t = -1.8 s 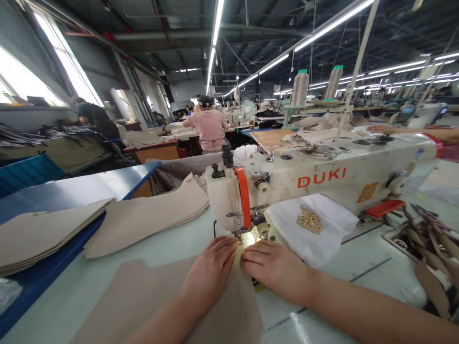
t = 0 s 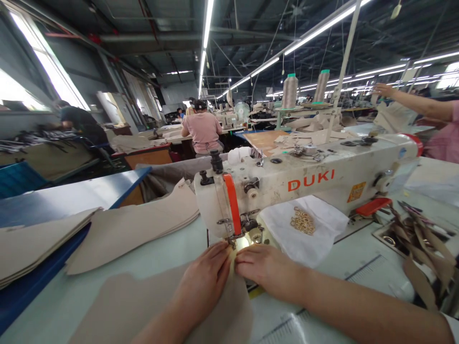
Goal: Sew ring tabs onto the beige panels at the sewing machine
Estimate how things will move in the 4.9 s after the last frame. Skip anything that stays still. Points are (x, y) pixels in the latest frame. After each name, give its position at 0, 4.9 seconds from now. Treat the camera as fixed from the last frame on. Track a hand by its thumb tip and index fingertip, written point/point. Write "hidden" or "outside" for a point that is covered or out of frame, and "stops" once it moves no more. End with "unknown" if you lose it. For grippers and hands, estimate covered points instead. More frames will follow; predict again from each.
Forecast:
beige fabric panel: (164, 311) (127, 228)
left hand: (230, 257)/(235, 249) outside

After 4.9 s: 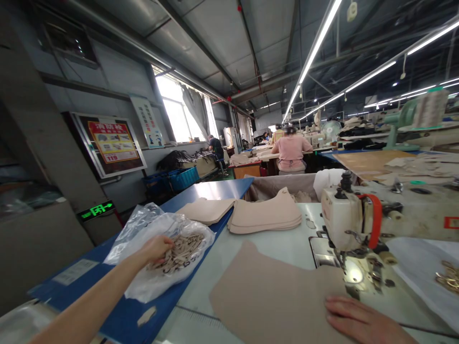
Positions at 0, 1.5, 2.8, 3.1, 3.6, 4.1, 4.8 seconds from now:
beige fabric panel: hidden (298, 292) hidden (283, 278) stops
small gold ring: hidden hidden hidden (427, 277) (346, 283) (345, 275) (342, 273)
left hand: (179, 246)/(175, 248) (297, 262)/(292, 258) unknown

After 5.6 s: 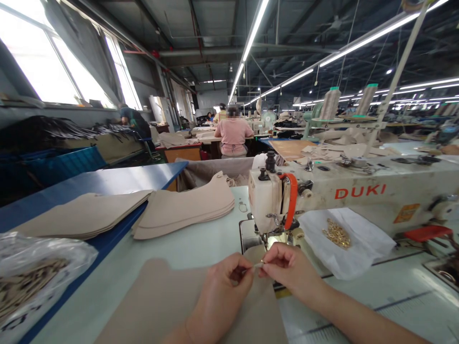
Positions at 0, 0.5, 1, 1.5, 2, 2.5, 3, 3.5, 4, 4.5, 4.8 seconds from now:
beige fabric panel: (194, 300) (194, 300) (194, 300) (194, 300) (194, 300) (194, 300) (194, 300) (194, 300) (194, 300) (202, 327) outside
small beige fabric tab: (255, 267) (255, 270) (254, 275) (253, 272) (254, 279) (258, 272) (257, 272) (261, 274) (262, 265) stops
small gold ring: (262, 264) (259, 269) (258, 275) (258, 270) (255, 276) (255, 271) (254, 273) (257, 274) (255, 265) (253, 267) (254, 270)
left hand: (250, 270)/(254, 279) (254, 274)/(254, 282) (264, 271)/(256, 269) (263, 274)/(257, 272) (248, 283)/(250, 282) (259, 276)/(250, 273) (255, 273)/(252, 275) (254, 274)/(256, 277) (252, 278)/(258, 266) (241, 285)/(254, 270) (240, 278)/(248, 268)
right hand: (262, 269)/(266, 268) (266, 276)/(264, 275) (258, 274)/(262, 273) (257, 267)/(260, 269) (256, 290)/(260, 280) (264, 274)/(265, 275) (264, 275)/(262, 267) (268, 277)/(266, 280) (267, 269)/(268, 271) (265, 269)/(266, 271) (263, 271)/(268, 274)

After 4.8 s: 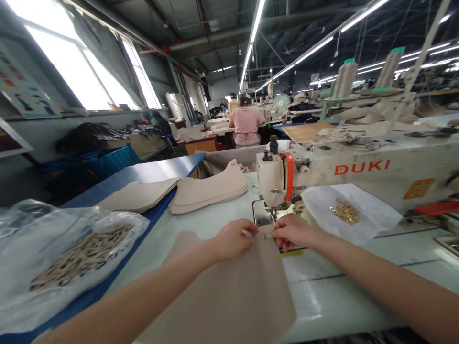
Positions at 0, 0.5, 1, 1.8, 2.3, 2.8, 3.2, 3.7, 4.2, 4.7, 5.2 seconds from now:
beige fabric panel: (222, 282) (222, 282) (222, 282) (233, 246) (234, 238) (236, 237) (236, 237) (233, 238) (241, 226) (244, 218) (244, 217)
left hand: (251, 241)/(258, 235) (268, 235)/(272, 244) (270, 234)/(274, 243) (268, 234)/(273, 241) (270, 234)/(273, 241) (273, 233)/(275, 240) (275, 234)/(276, 239) (273, 235)/(275, 239) (276, 222)/(279, 227) (274, 218)/(279, 221) (272, 218)/(277, 220)
right hand: (271, 238)/(275, 239) (271, 236)/(273, 237) (271, 235)/(274, 236) (288, 267)/(283, 262) (276, 261)/(277, 260) (276, 261)/(277, 260) (277, 261)/(276, 255) (276, 255)/(272, 248) (280, 240)/(277, 236) (281, 233)/(275, 232) (280, 233)/(275, 230)

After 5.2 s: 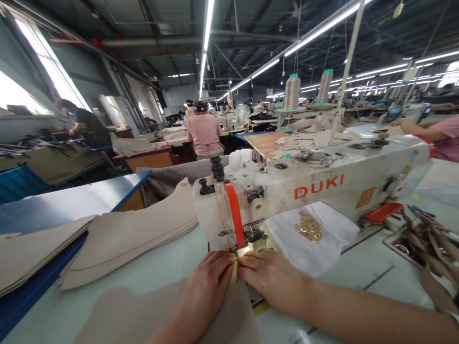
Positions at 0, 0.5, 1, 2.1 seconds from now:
beige fabric panel: (164, 317) (165, 330) (163, 318) (166, 320)
left hand: (232, 263)/(240, 263) (231, 275)/(241, 264) (232, 277)/(242, 265) (233, 269)/(241, 260)
right hand: (245, 282)/(238, 278) (245, 295)/(243, 290) (243, 293)/(243, 289) (241, 287)/(240, 285)

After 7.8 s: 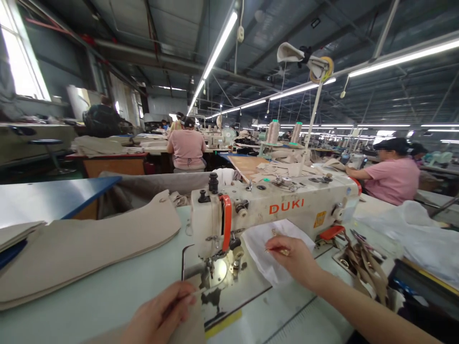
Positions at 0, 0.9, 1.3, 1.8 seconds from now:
beige fabric panel: (176, 328) outside stops
small gold ring: (268, 250) (210, 302) (209, 297) (206, 306)
left hand: (191, 301)/(193, 307) (191, 310)/(202, 313) (192, 305)/(196, 313) (202, 309)/(198, 315)
right hand: (271, 250)/(264, 251) (206, 311)/(209, 299) (207, 298)/(209, 296) (206, 301)/(203, 299)

